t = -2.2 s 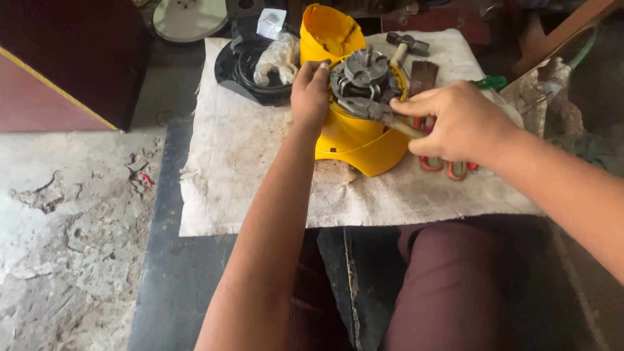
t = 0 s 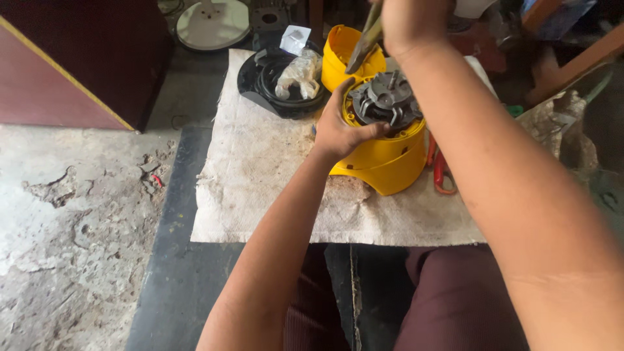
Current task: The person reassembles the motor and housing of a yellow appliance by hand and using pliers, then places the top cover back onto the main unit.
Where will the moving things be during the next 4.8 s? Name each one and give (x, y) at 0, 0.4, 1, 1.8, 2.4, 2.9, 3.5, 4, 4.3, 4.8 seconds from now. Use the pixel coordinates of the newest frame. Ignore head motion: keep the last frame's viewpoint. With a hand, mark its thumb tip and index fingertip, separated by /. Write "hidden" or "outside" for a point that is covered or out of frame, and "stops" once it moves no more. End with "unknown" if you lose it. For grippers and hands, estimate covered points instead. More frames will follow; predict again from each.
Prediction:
olive-handled metal pliers: hidden (380, 59) (513, 65) (492, 132) (501, 114) (492, 86) (478, 87) (510, 68) (511, 125) (506, 126)
grey metal motor: (386, 99) (383, 101) (386, 99) (395, 99) (395, 90) (398, 89) (394, 89) (397, 91) (394, 91) (381, 92)
left hand: (386, 130)/(352, 80) (385, 132)/(355, 81) (409, 133)/(336, 82) (405, 151)/(375, 66) (417, 124)/(379, 70) (418, 125)/(380, 73) (415, 125)/(376, 74) (417, 122)/(377, 74) (406, 120)/(376, 70) (392, 121)/(376, 68)

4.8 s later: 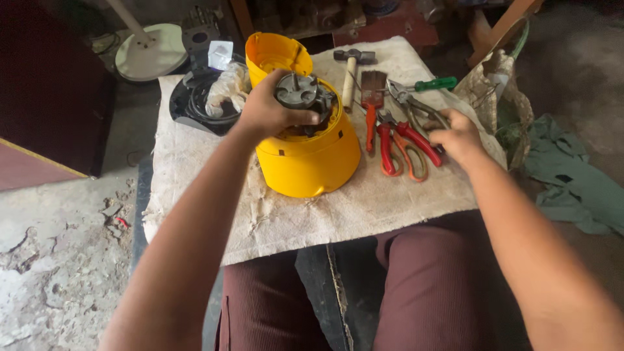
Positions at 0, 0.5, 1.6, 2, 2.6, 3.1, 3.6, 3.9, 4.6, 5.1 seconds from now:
olive-handled metal pliers: (414, 108) (400, 105) (420, 95) (423, 131) stops
grey metal motor: (300, 98) (304, 100) (306, 101) (310, 106) (302, 105) (304, 104) (308, 107) (303, 111) stops
left hand: (315, 124)/(293, 76) (320, 121)/(293, 78) (320, 122)/(291, 78) (300, 91)/(294, 82) (256, 80)/(283, 76) (264, 80)/(285, 80) (270, 80)/(288, 82) stops
right hand: (432, 136)/(431, 119) (413, 133)/(405, 109) (441, 131)/(442, 104) (338, 102)/(338, 62) (293, 126)/(293, 85) (294, 126)/(296, 83) (304, 91)/(293, 80) (300, 94)/(301, 85) (305, 86)/(300, 78) (305, 87)/(296, 76)

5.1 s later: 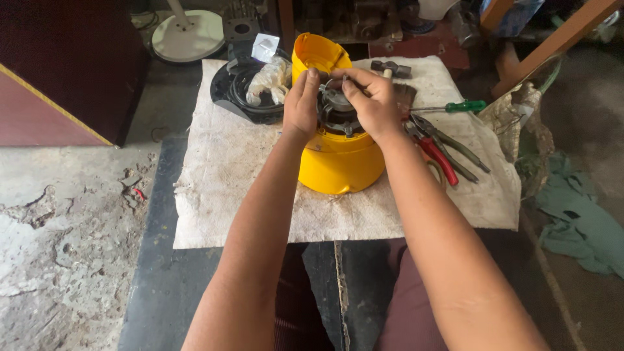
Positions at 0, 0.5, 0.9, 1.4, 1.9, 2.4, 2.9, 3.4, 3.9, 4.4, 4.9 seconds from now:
crumpled clear plastic bag: (268, 82) (268, 82) (273, 74) (238, 32) (248, 66) (226, 69) (181, 37) hidden hidden hidden hidden
left hand: (313, 72)/(325, 78) (315, 74)/(323, 79) (266, 90)/(266, 56) (222, 27)/(218, 25) (223, 67)/(234, 57) (262, 93)/(262, 70) (192, 63)/(190, 43) (279, 90)/(276, 80) (273, 67)/(269, 63) (244, 40)/(242, 31) (233, 50)/(233, 46)

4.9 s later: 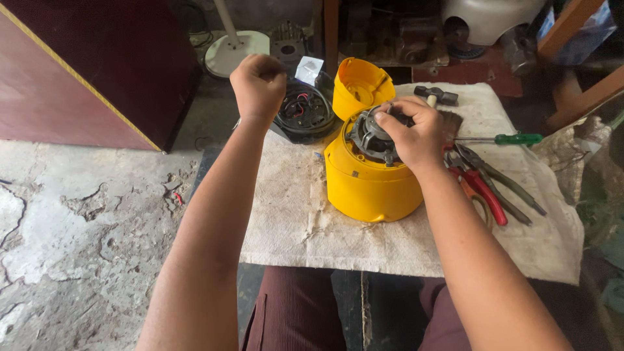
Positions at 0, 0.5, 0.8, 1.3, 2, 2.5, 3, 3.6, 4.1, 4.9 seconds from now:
grey metal motor: (373, 135) (374, 132) (375, 132) (373, 133) (373, 135) (372, 134) (372, 135) (373, 136) (373, 137) (388, 150)
coiled black power cord: (303, 108) (303, 108) (306, 104) (298, 99) (287, 68) (283, 64) (302, 97) (309, 105) stops
left hand: (280, 75)/(280, 71) (301, 123)/(287, 94) (290, 118)/(278, 109) (268, 67)/(266, 77) (246, 48)/(259, 57) (243, 47)/(257, 59) (290, 93)/(276, 99) (270, 127)/(268, 125) (275, 132)/(272, 134) (429, 74)/(414, 87)
right hand: (380, 116)/(381, 113) (380, 115)/(381, 111) (381, 114)/(381, 111) (381, 116)/(381, 112) (380, 115)/(381, 111) (380, 115)/(380, 113) (379, 116)/(380, 112) (380, 117)/(380, 114) (380, 117)/(381, 113) (396, 110)/(390, 113)

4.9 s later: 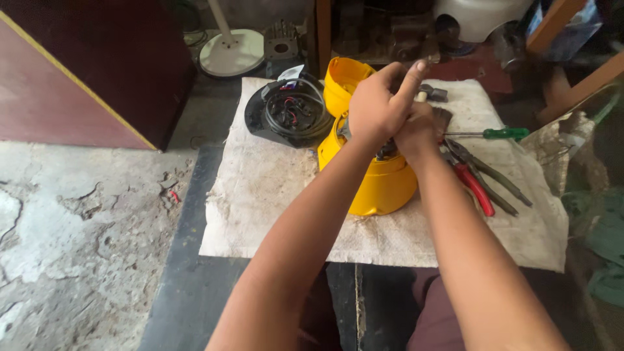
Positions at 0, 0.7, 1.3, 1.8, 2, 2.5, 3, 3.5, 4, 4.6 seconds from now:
grey metal motor: (382, 146) (370, 129) (372, 130) (375, 129) (369, 130) (372, 128) (374, 129) (375, 129) (380, 122) (378, 124)
left hand: (421, 71)/(407, 84) (290, 113)/(290, 110) (301, 111)/(297, 104) (302, 112)/(296, 107) (318, 91)/(318, 78) (384, 93)/(384, 82) (368, 98)/(380, 85) (365, 105)/(373, 83) (396, 142)/(377, 92) (396, 141)/(376, 96)
right hand: (390, 106)/(384, 110) (380, 110)/(376, 105) (380, 110)/(376, 104) (382, 109)/(378, 105) (381, 112)/(377, 107) (391, 122)/(379, 106) (392, 107)/(388, 98) (396, 111)/(385, 104) stops

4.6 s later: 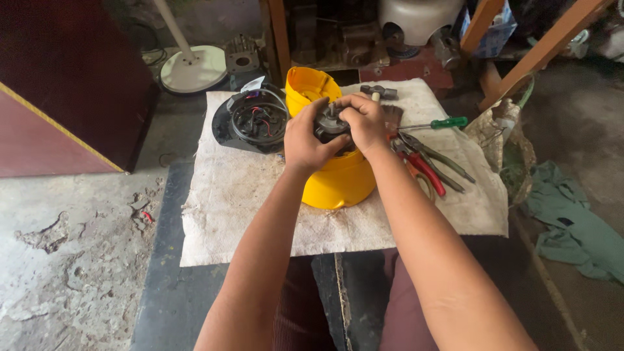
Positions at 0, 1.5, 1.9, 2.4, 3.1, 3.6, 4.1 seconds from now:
left hand: (348, 138)/(326, 100) (348, 138)/(327, 99) (348, 139)/(332, 108) (347, 140)/(329, 107) (334, 122)/(329, 109) (331, 123)/(328, 111) (321, 115)/(324, 105)
right hand: (344, 113)/(337, 108) (382, 155)/(375, 140) (382, 155)/(375, 141) (381, 155)/(374, 142) (379, 156)/(372, 143) (379, 158)/(371, 146) (348, 107)/(340, 106)

